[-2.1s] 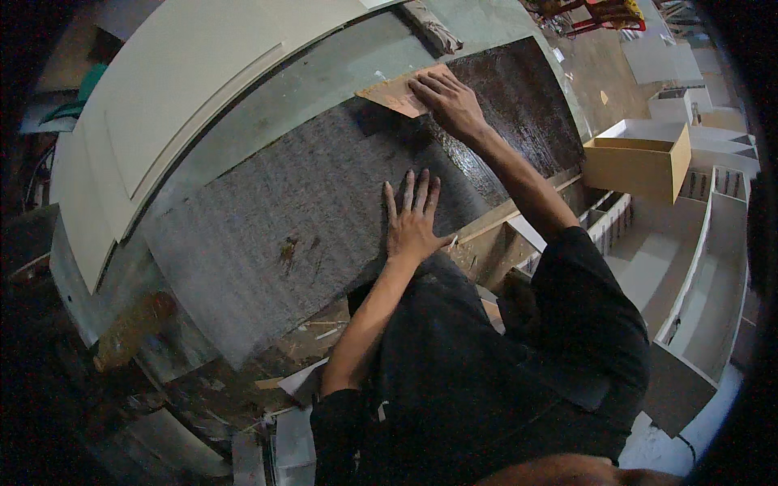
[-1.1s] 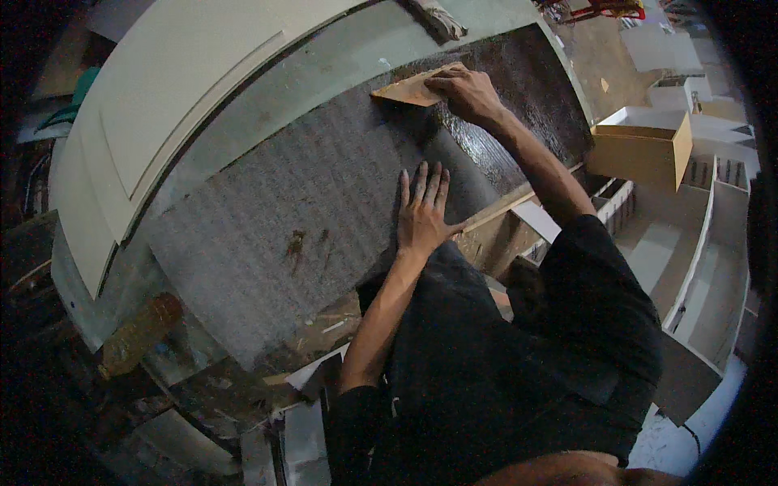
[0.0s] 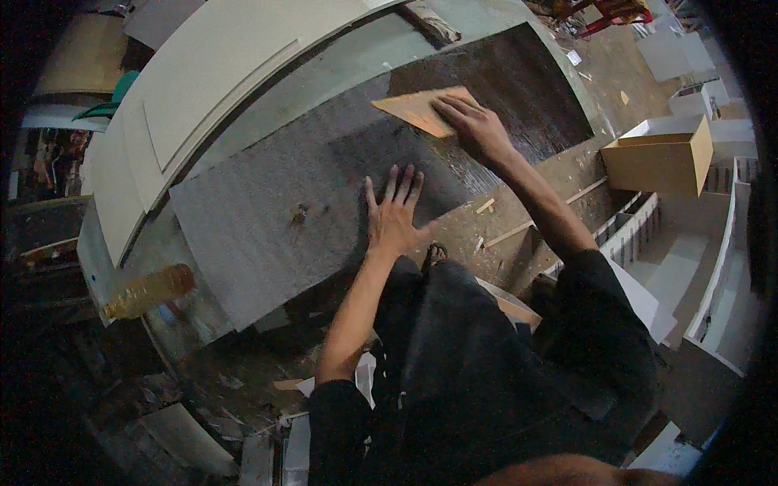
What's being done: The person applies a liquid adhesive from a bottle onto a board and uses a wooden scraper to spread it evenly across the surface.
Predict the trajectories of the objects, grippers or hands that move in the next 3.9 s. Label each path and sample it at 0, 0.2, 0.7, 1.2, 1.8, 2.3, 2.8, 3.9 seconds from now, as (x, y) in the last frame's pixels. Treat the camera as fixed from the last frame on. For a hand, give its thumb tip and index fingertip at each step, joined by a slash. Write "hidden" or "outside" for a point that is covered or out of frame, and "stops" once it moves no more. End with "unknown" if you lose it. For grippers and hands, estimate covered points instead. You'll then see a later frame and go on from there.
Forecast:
triangular wooden scraper: (424, 108) (387, 92) (393, 146) (394, 91) (439, 175) (454, 202) (354, 108) (372, 123)
left hand: (434, 223)/(417, 173) (437, 226)/(419, 177) (440, 229)/(422, 184) (441, 229)/(423, 186) (401, 238)/(369, 200) (400, 235)/(367, 197) (397, 251)/(369, 204) (398, 253)/(371, 203)
right hand: (452, 127)/(432, 102) (413, 97)/(395, 82) (420, 149)/(398, 133) (417, 94)/(401, 83) (465, 178)/(449, 167) (486, 210)/(464, 195) (378, 111)/(363, 94) (401, 116)/(385, 109)

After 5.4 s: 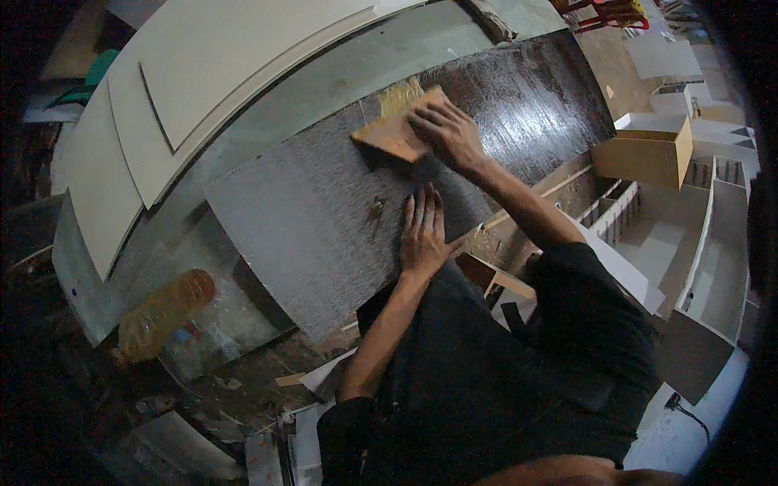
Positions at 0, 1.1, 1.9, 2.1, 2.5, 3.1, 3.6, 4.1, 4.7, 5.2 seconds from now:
triangular wooden scraper: (399, 129) (464, 184) (440, 163) (385, 117) (387, 175) (376, 113) (440, 207) (440, 221) (347, 148) (360, 115)
left hand: (467, 237)/(432, 191) (417, 257)/(353, 212) (395, 277)/(347, 219) (399, 281)/(356, 223) (401, 280)/(351, 224) (400, 280)/(347, 223) (395, 274)/(341, 221) (376, 278)/(317, 225) (372, 287)/(315, 237) (373, 287)/(315, 235)
right hand: (425, 138)/(408, 116) (487, 185)/(472, 175) (473, 173)/(459, 153) (417, 123)/(400, 104) (418, 170)/(398, 156) (411, 113)/(394, 100) (474, 210)/(458, 199) (475, 230)/(458, 214) (380, 155)/(361, 135) (395, 113)/(377, 100)

